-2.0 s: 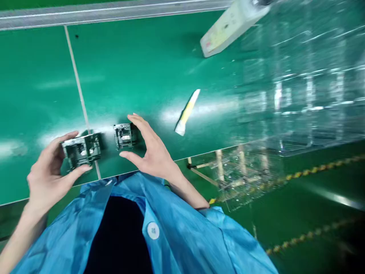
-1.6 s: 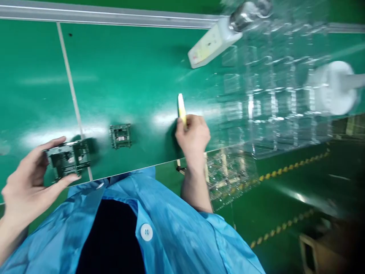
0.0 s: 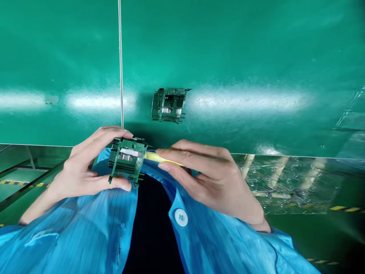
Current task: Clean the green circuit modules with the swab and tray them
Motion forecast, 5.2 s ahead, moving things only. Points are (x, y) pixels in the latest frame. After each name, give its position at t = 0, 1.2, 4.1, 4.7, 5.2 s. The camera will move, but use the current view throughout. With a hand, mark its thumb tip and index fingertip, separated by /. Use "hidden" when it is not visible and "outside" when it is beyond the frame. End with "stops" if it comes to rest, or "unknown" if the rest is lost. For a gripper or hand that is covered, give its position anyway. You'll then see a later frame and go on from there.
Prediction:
yellow and white swab: (160, 158) (153, 159) hidden (176, 160) (163, 160)
left hand: (129, 188)/(127, 130) (130, 183)/(125, 121) unknown

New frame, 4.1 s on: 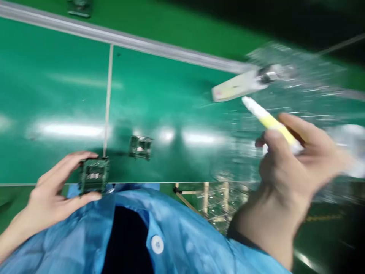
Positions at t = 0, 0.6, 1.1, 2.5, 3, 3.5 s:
yellow and white swab: (273, 124) (144, 187) (135, 188) (132, 189) (130, 192) (149, 189)
right hand: (257, 125)/(268, 113) (150, 189)/(137, 187) (139, 189)/(124, 189) (134, 193)/(126, 191) (130, 195)/(124, 194) (149, 189)/(139, 188)

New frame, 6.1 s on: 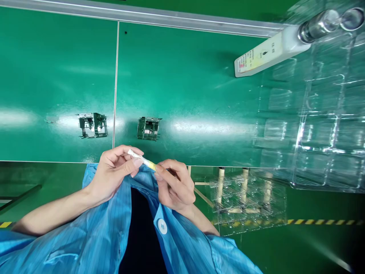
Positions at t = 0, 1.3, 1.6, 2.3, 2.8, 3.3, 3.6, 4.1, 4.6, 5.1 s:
green circuit module: (93, 126) (108, 131) (115, 137) (107, 143) (110, 144) (115, 153) (111, 152) stops
green circuit module: (148, 128) (148, 128) (138, 138) (125, 143) (134, 144) (139, 152) (134, 152) stops
yellow and white swab: (151, 165) (186, 134) stops
left hand: (146, 157)/(142, 155) (113, 146)/(106, 120) (118, 152)/(113, 124) (113, 158)/(108, 126) (116, 165)/(103, 125) (119, 176)/(116, 129) (113, 172)/(108, 131) (116, 170)/(108, 132) (116, 169)/(108, 132) (115, 166)/(108, 131)
right hand: (159, 169)/(152, 164) (151, 144)/(166, 110) (140, 149)/(141, 124) (129, 157)/(124, 130) (132, 158)/(133, 128) (132, 169)/(135, 136) (128, 169)/(133, 136) (128, 169)/(132, 137) (127, 167)/(129, 137) (129, 163)/(129, 135)

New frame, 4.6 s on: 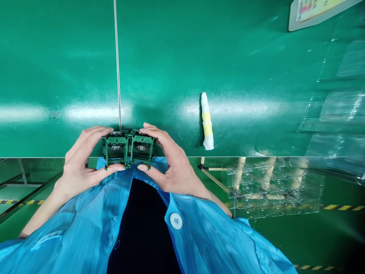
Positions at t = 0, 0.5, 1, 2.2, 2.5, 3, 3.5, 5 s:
green circuit module: (116, 149) (116, 147) (93, 140) (108, 146) (107, 146) (111, 144) (111, 148) (101, 118)
green circuit module: (142, 148) (142, 147) (147, 126) (147, 126) (147, 126) (150, 132) (136, 146) (189, 110)
yellow and white swab: (207, 121) (207, 121) (209, 119) (179, 136) (202, 123) (210, 128) stops
left hand: (126, 166)/(112, 127) (124, 163)/(112, 125) (109, 155)/(87, 119) (117, 162)/(95, 123) (118, 157)/(97, 122) (121, 157)/(103, 122) (118, 160)/(102, 126) (81, 118)/(32, 90)
right hand: (138, 164)/(137, 131) (139, 159)/(137, 128) (204, 121)/(212, 115) (181, 137)/(169, 134) (204, 126)/(210, 110) (142, 148)/(147, 115) (137, 161)/(134, 128) (181, 141)/(177, 122)

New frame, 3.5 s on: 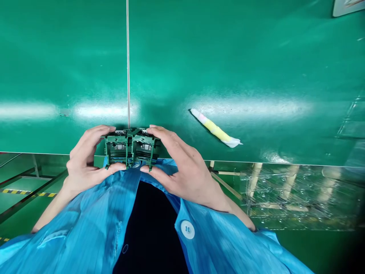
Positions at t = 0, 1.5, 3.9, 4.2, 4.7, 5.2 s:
green circuit module: (118, 148) (115, 114) outside stops
green circuit module: (145, 148) (200, 103) outside stops
left hand: (126, 160)/(111, 125) (90, 117)/(43, 88) (138, 90)/(135, 81) (160, 59)/(160, 54) (175, 54)/(171, 51) (136, 24)/(135, 22)
right hand: (145, 162)/(143, 128) (198, 144)/(195, 124) unknown

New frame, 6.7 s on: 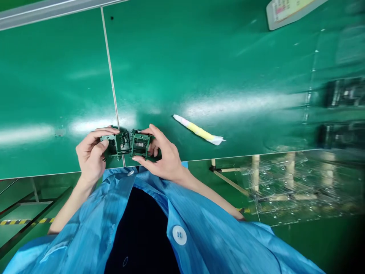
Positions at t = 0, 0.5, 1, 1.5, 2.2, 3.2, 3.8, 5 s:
green circuit module: (141, 145) (146, 172) (158, 152) (137, 143) (142, 153) (145, 156) (145, 156) (146, 163)
green circuit module: (114, 143) (115, 138) (115, 138) (113, 142) (116, 153) (118, 158) (120, 156) (119, 163)
left hand: (108, 139)/(113, 136) (140, 163)/(151, 149) (103, 168)/(91, 149) (121, 155)/(110, 127) (125, 168)/(113, 134) (128, 176)/(111, 136) (128, 169)/(116, 134) (131, 179)/(116, 142)
right hand: (133, 155)/(142, 122) (129, 179)/(139, 151) (145, 165)/(155, 138) (126, 154)/(130, 124) (138, 168)/(138, 135) (140, 173)/(142, 135) (142, 169)/(140, 137) (142, 180)/(145, 142)

